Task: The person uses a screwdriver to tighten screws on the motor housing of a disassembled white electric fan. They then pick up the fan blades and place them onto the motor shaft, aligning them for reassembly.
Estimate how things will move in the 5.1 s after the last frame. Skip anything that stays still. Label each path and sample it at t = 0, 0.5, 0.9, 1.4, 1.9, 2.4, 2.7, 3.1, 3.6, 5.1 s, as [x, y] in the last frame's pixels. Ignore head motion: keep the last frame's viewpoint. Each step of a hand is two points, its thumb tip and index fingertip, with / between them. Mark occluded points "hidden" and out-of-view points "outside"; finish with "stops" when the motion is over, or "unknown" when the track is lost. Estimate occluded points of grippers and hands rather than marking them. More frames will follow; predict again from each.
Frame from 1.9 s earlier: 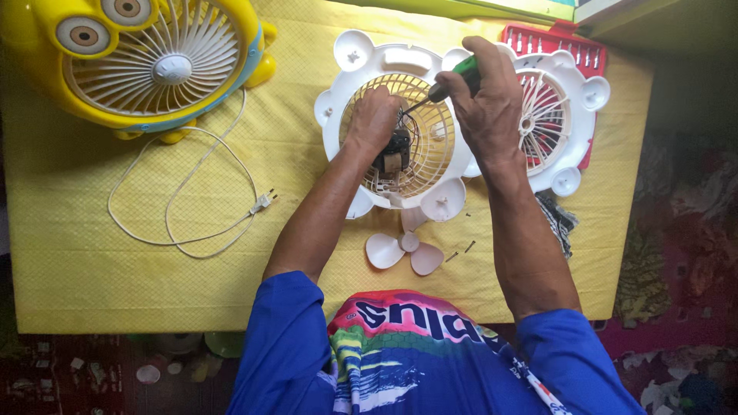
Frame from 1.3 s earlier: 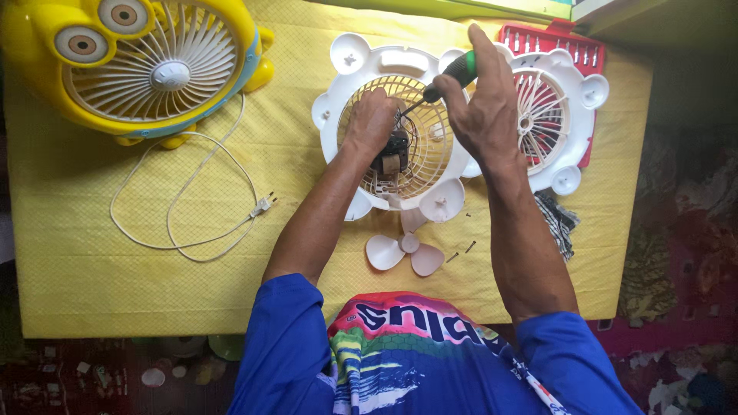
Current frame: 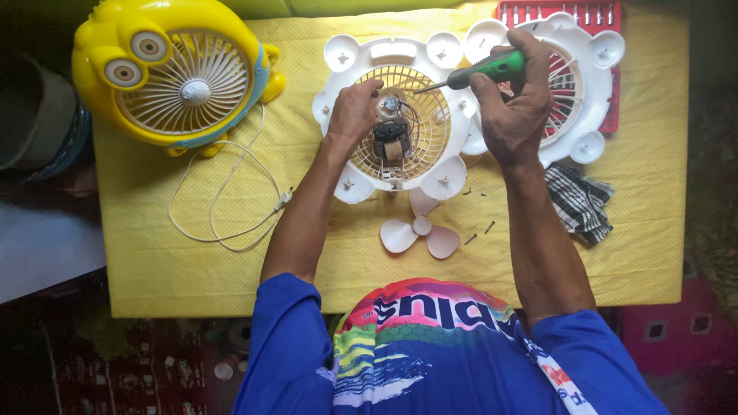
green and grey screwdriver: [475, 74] [484, 92] [482, 70] [470, 50] [466, 60] [480, 62] [451, 67] [453, 60] [475, 53] [595, 209]
left hand: [377, 98]/[381, 83] [379, 109]/[390, 80] [369, 100]/[385, 69] [373, 88]/[387, 59] [370, 80]/[378, 70] [374, 78]/[380, 70] [373, 78]/[379, 68] [371, 77]/[379, 68] [377, 95]/[390, 72] [473, 187]/[479, 180]
right hand: [477, 77]/[511, 38] [475, 101]/[509, 63] [473, 89]/[502, 56] [470, 81]/[500, 43] [472, 86]/[502, 49] [492, 85]/[522, 46] [458, 93]/[485, 51] [459, 88]/[489, 49] [483, 79]/[517, 44] [574, 205]/[612, 184]

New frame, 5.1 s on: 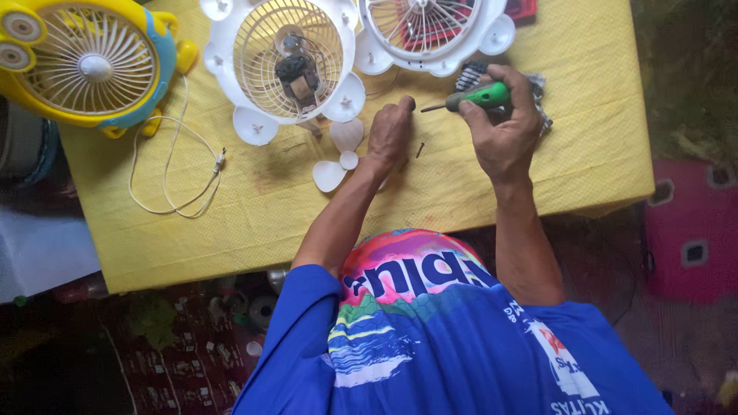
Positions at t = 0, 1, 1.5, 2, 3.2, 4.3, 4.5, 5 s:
green and grey screwdriver: [470, 99] [450, 113] [427, 112] [432, 114] [441, 121] stops
small dark screw: [411, 106] [339, 123] [333, 129] [357, 128] [332, 85] hidden hidden hidden
left hand: [405, 115]/[408, 106] [340, 124]/[333, 112] [329, 128]/[316, 117] [355, 128]/[343, 118] [327, 85]/[323, 76] [281, 35]/[269, 11] stops
right hand: [466, 104]/[492, 69] [454, 124]/[493, 83] [431, 101]/[444, 66] [438, 109]/[451, 94] [331, 89]/[328, 80] [281, 12]/[278, 1] [279, 6]/[276, 2] [280, 13]/[275, 6]

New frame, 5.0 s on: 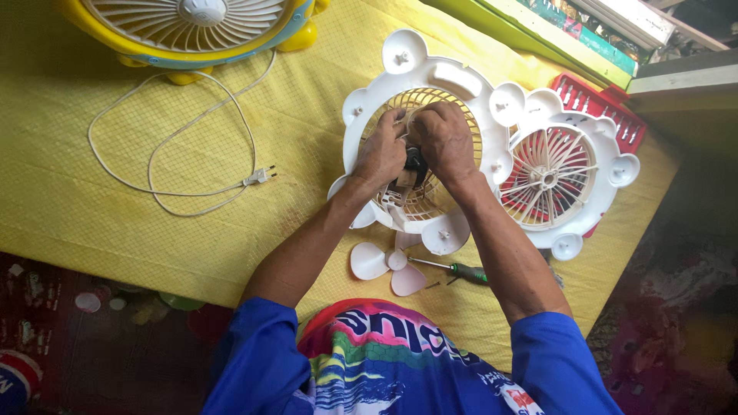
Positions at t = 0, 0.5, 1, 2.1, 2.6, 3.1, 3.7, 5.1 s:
green and grey screwdriver: [464, 272] [464, 272] [464, 272] [464, 272] [464, 272] [476, 271] [544, 305] [518, 108]
left hand: [400, 139]/[400, 109] [403, 143]/[400, 113] [401, 141]/[400, 111] [405, 143]/[404, 107] [478, 281]/[488, 272] [451, 269]/[463, 264] [504, 328]/[520, 315] [430, 130]/[410, 108]
right hand: [416, 129]/[418, 123] [415, 131]/[417, 126] [415, 126]/[416, 125] [493, 156]/[494, 146] [506, 266]/[507, 257] [502, 297]/[499, 288] [558, 340]/[617, 322] [513, 116]/[590, 87]

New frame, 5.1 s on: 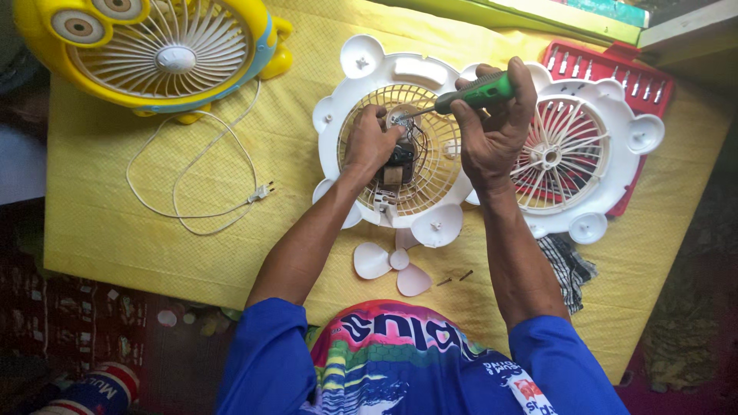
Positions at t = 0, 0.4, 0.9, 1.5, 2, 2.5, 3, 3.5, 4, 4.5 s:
green and grey screwdriver: [464, 98] [457, 98] [446, 95] [445, 94] [443, 93] [436, 90] [422, 89] [418, 94] [410, 96] [410, 94]
right hand: [455, 108]/[513, 71] [449, 108]/[504, 70] [437, 107]/[485, 66] [436, 104]/[482, 58] [434, 105]/[480, 63] [425, 106]/[463, 53] [413, 103]/[430, 46] [415, 98]/[419, 51] [400, 109]/[404, 60] [400, 110]/[406, 49]

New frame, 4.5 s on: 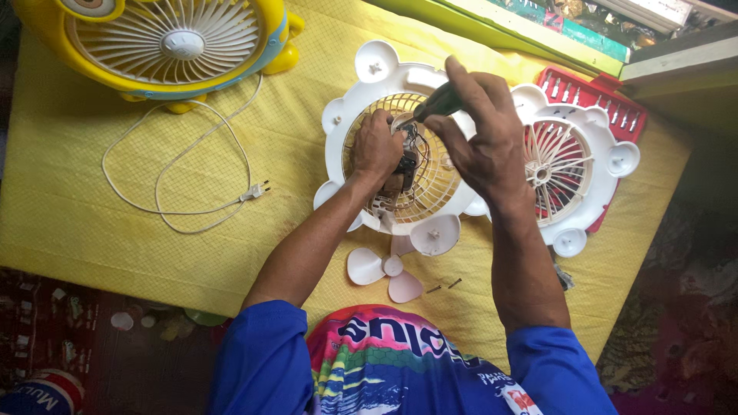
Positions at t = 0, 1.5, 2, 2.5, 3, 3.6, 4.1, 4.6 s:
right hand: [426, 119]/[447, 61] [423, 125]/[443, 73] [442, 119]/[447, 69] [424, 115]/[435, 69] [420, 120]/[435, 72] [430, 112]/[443, 55] [425, 118]/[437, 70] [422, 105]/[431, 66]

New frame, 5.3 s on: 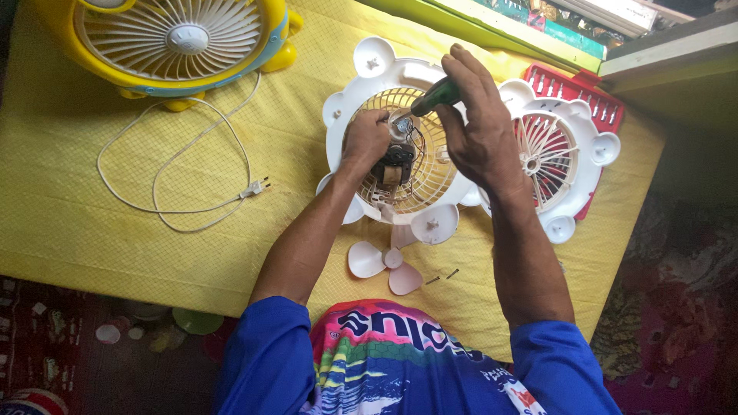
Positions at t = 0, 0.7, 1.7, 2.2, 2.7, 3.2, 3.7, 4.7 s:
green and grey screwdriver: [434, 97] [446, 96] [500, 144] [505, 148] [525, 164] [529, 162] [509, 148] [484, 137]
left hand: [383, 124]/[390, 113] [384, 124]/[390, 110] [400, 136]/[399, 114] [407, 138]/[399, 119] [402, 129]/[389, 113] [393, 127]/[394, 111] [393, 133]/[408, 116] [395, 131]/[410, 118]
right hand: [441, 105]/[447, 64] [437, 99]/[462, 69] [500, 150]/[531, 132] [502, 155]/[534, 137] [527, 171]/[539, 167] [528, 163]/[549, 157] [510, 157]/[539, 142] [484, 148]/[511, 123]

